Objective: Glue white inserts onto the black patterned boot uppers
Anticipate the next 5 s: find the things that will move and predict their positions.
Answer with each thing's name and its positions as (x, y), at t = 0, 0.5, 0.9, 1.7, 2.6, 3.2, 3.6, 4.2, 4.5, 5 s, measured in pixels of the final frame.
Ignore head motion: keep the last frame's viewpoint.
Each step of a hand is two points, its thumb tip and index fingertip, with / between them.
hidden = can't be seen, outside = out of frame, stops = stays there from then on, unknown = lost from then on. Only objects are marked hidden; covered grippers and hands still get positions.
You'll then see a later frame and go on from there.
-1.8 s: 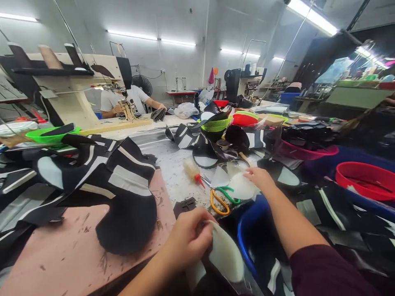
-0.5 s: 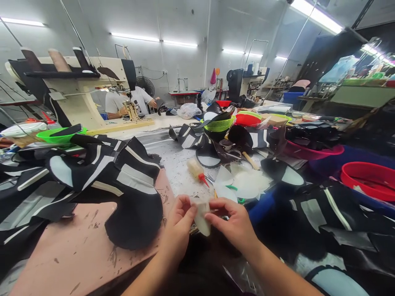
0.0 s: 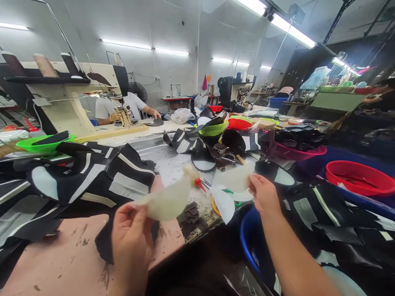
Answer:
black patterned boot upper: (127, 197) (127, 197) (127, 197) (127, 197) (127, 197) (129, 212) (128, 211) (74, 260) (77, 263) (74, 265)
white half-round insert: (165, 201) (183, 207) (195, 214) (80, 280) (136, 252) (145, 248) (141, 255) outside outside outside
glue bottle with red nozzle: (192, 175) (192, 175) (192, 175) (192, 175) (192, 175) (192, 175) (192, 175) (190, 175) (186, 173) (166, 180)
thin translucent backing sheet: hidden hidden (198, 208) (179, 193) hidden hidden hidden (181, 199) hidden hidden
left hand: (150, 205)/(140, 206) (170, 201)/(160, 201) (192, 215)/(187, 211) outside (119, 259)/(117, 259) (127, 265)/(140, 247) (148, 279)/(145, 245) (129, 255)/(134, 235) (140, 242)/(140, 233) (137, 254)/(145, 230)
right hand: (245, 178)/(244, 180) (243, 175)/(241, 172) (199, 217)/(198, 223) (188, 188)/(188, 190) (150, 239)/(160, 237) (153, 237)/(156, 230) (145, 254)/(141, 237) (184, 176)/(192, 171) (184, 175)/(186, 173) (161, 187)/(167, 183)

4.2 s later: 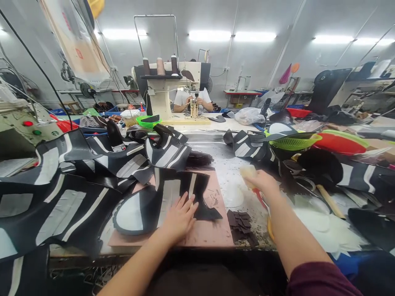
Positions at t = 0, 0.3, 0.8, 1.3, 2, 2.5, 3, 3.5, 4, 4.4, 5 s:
black patterned boot upper: (165, 201) (164, 203) (162, 203) (163, 203) (163, 202) (165, 202) (166, 201) (165, 201) (164, 207) (164, 214) (163, 213)
white half-round insert: (130, 215) (126, 207) (126, 208) (127, 208) (127, 208) (129, 208) (130, 207) (128, 208) (146, 196) (159, 188) (174, 178)
glue bottle with red nozzle: (251, 178) (256, 177) (231, 175) (223, 174) (222, 176) (226, 193) (235, 204) (254, 204) (270, 203) (273, 202) (220, 179)
left hand: (191, 217)/(195, 205) (197, 212)/(197, 205) (194, 219)/(200, 205) (194, 220)/(201, 207) (194, 220)/(200, 208) (195, 220)/(200, 212) (196, 219)/(200, 211) (189, 221)/(190, 210) (162, 210)/(167, 207) (189, 227)/(190, 223) (193, 225)/(191, 199)
right hand: (244, 176)/(252, 175) (253, 179)/(251, 176) (225, 179)/(228, 177) (217, 173)/(225, 171) (216, 176)/(224, 175) (219, 195)/(225, 195) (226, 210)/(233, 195) (254, 206)/(248, 202) (267, 203)/(259, 195) (270, 202)/(265, 195) (214, 180)/(219, 176)

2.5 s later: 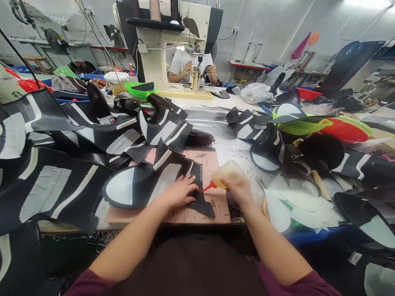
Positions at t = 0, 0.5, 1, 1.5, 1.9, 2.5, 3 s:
black patterned boot upper: (160, 183) (161, 181) (161, 181) (160, 187) (160, 194) stops
white half-round insert: (120, 187) (121, 187) (120, 188) (140, 176) (154, 167) (170, 158) (169, 159)
glue bottle with red nozzle: (227, 176) (236, 187) (256, 188) (275, 187) (276, 186) (222, 161) (214, 159)
left hand: (192, 200)/(197, 192) (193, 199)/(197, 191) (186, 200)/(187, 190) (158, 190)/(163, 187) (187, 206)/(187, 203) (190, 204)/(188, 180) (191, 204)/(189, 180)
right hand: (220, 177)/(225, 177) (226, 192)/(234, 177) (256, 189)/(249, 185) (271, 187)/(261, 178) (273, 187)/(267, 179) (215, 162)/(219, 158) (206, 161)/(215, 153)

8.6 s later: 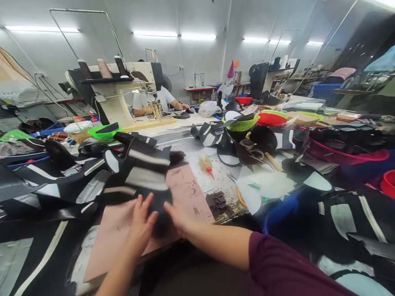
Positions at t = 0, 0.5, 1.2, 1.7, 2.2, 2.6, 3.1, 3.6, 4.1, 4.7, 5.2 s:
glue bottle with red nozzle: (206, 164) (206, 164) (206, 164) (206, 164) (206, 164) (206, 164) (206, 164) (206, 164) (206, 168) (215, 160) (215, 158)
black patterned boot upper: (145, 183) (162, 191) (163, 192) (158, 189) (158, 189) (158, 189) (160, 192) (160, 194) (145, 228) (148, 208) (148, 204)
white half-round insert: hidden hidden (253, 190) (169, 230) (147, 222) (167, 227) (169, 227) (168, 230) (98, 257) (107, 216) (110, 215)
white half-round sheet: (250, 197) (250, 197) (258, 204) (198, 239) (244, 194) (247, 192) stops
left hand: (151, 213)/(149, 200) (168, 226)/(171, 214) (162, 240)/(166, 231) (154, 226)/(165, 218) (137, 225)/(142, 226) (158, 225)/(156, 229) (160, 229)/(158, 225) (162, 249)/(166, 233) (166, 242)/(163, 219) (178, 217)/(178, 207) (202, 193)/(201, 190)
right hand: (164, 201)/(160, 204) (252, 189)/(247, 181) (248, 183)/(252, 185) (183, 215)/(187, 213) (238, 180)/(238, 179) (175, 216)/(184, 216) (179, 215)/(184, 217) (183, 201)/(180, 193) (201, 163)/(207, 162) (208, 162)/(217, 156) (209, 154)/(212, 154)

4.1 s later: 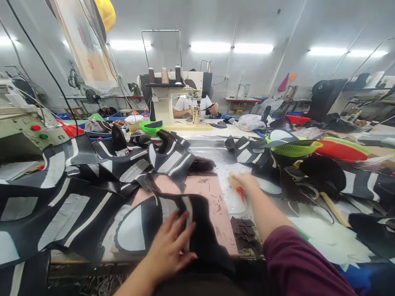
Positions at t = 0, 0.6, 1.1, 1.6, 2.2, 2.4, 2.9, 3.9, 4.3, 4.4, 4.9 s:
glue bottle with red nozzle: (236, 183) (251, 177) (252, 175) (270, 171) (239, 185) (234, 186) (232, 185) (241, 217) (248, 225) (252, 226) (264, 210)
black patterned boot upper: (173, 224) (175, 204) (175, 200) (176, 200) (170, 208) (168, 206) (168, 207) (169, 206) (170, 208) (172, 207) (188, 220)
white half-round insert: (131, 231) (141, 197) (143, 197) (142, 197) (128, 221) (129, 214) (129, 218) (131, 215) (132, 215) (134, 215) (167, 186)
left hand: (185, 245)/(187, 221) (199, 224)/(200, 214) (229, 208)/(228, 205) (226, 191)/(228, 191) (200, 226)/(208, 207) (196, 227)/(207, 208) (197, 227)/(208, 207) (200, 230)/(209, 208) (200, 231)/(208, 208) (202, 227)/(206, 206) (179, 240)/(186, 232)
right hand: (233, 175)/(240, 177) (243, 177)/(255, 174) (246, 169)/(249, 169) (275, 168)/(267, 169) (234, 191)/(236, 184) (229, 188)/(234, 184) (225, 185)/(232, 185) (233, 224)/(238, 208) (241, 235)/(245, 213) (246, 234)/(248, 215) (268, 210)/(250, 204)

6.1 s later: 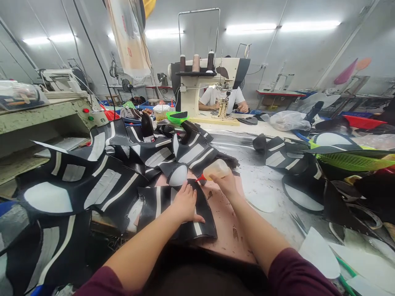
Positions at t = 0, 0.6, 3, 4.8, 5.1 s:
glue bottle with red nozzle: (216, 170) (228, 182) (275, 171) stops
black patterned boot upper: (176, 210) (177, 209) (146, 153) hidden hidden
white half-round insert: (178, 175) (180, 175) (81, 146) hidden hidden
left hand: (205, 222)/(196, 190) (205, 222)/(197, 190) (125, 132)/(126, 131) unknown
right hand: (210, 174)/(216, 167) (222, 186)/(228, 177) (264, 200)/(266, 192) outside outside

